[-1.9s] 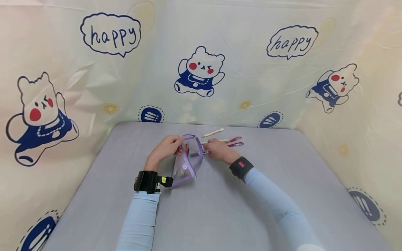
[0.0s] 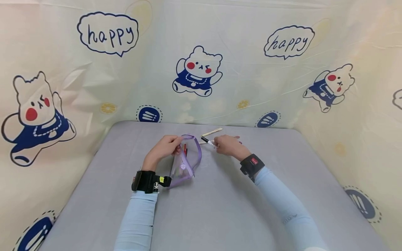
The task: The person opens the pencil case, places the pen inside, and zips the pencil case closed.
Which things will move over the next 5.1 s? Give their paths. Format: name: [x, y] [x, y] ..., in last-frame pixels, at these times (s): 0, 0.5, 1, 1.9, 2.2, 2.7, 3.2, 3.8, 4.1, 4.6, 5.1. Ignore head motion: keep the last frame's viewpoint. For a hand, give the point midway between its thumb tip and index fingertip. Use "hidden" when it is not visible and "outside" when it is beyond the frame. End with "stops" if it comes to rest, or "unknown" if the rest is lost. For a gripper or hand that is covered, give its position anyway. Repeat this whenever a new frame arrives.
white marker with black cap: [213, 145] [211, 147] [206, 150] [197, 152] [193, 152] [191, 153] [187, 158] hidden hidden hidden hidden
right hand: [211, 148] [206, 150] [202, 153] [191, 157] [187, 157] [186, 158] [180, 153] [192, 148] [200, 148] [212, 147] [219, 146]

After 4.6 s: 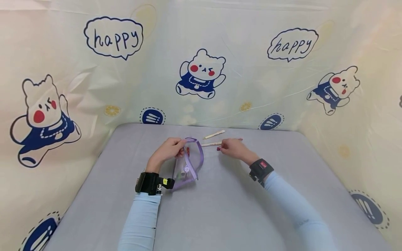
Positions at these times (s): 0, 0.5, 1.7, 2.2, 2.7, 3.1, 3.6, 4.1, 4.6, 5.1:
magenta pen: [220, 149] [220, 149] [220, 149] [228, 148] [227, 147] [228, 146] [229, 146] [229, 146] [228, 146] [224, 150]
right hand: [215, 150] [222, 148] [224, 148] [222, 148] [222, 148] [224, 147] [223, 145] [223, 146] [221, 148] [215, 150]

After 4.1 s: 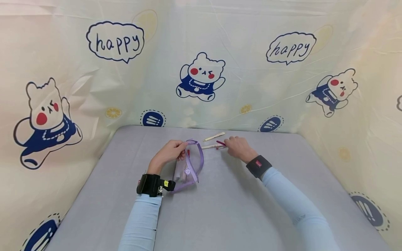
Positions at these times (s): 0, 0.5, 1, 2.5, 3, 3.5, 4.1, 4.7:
magenta pen: [229, 147] [228, 148] [224, 152] [207, 156] [200, 157] [195, 158] [193, 160] [191, 156]
right hand: [223, 148] [221, 150] [215, 151] [199, 155] [192, 155] [186, 156] [185, 157] [189, 154]

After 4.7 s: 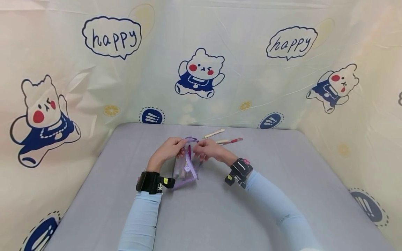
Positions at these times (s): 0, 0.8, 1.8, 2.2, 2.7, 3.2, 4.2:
right hand: [189, 151] [204, 146] [220, 142] stops

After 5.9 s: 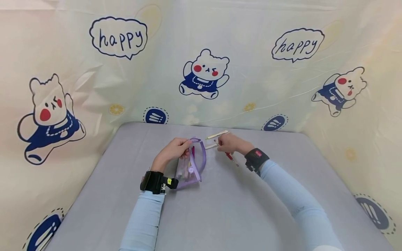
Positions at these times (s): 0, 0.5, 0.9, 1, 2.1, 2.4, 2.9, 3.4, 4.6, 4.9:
red and clear pen: [227, 153] [219, 154] [213, 155] [212, 155] [198, 157] [196, 158] hidden hidden hidden hidden
right hand: [214, 149] [207, 149] [202, 148] [201, 149] [189, 149] [189, 151] [193, 152] [203, 147] [211, 141] [209, 142]

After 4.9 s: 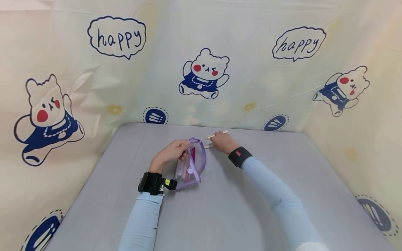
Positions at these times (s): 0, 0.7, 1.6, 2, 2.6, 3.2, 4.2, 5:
cream pen: [214, 145] [219, 143] [221, 143] [222, 144] [220, 150] [214, 156] [198, 159] hidden
right hand: [209, 142] [214, 142] [218, 146] [216, 146] [213, 149] [205, 154] [191, 157] [194, 152]

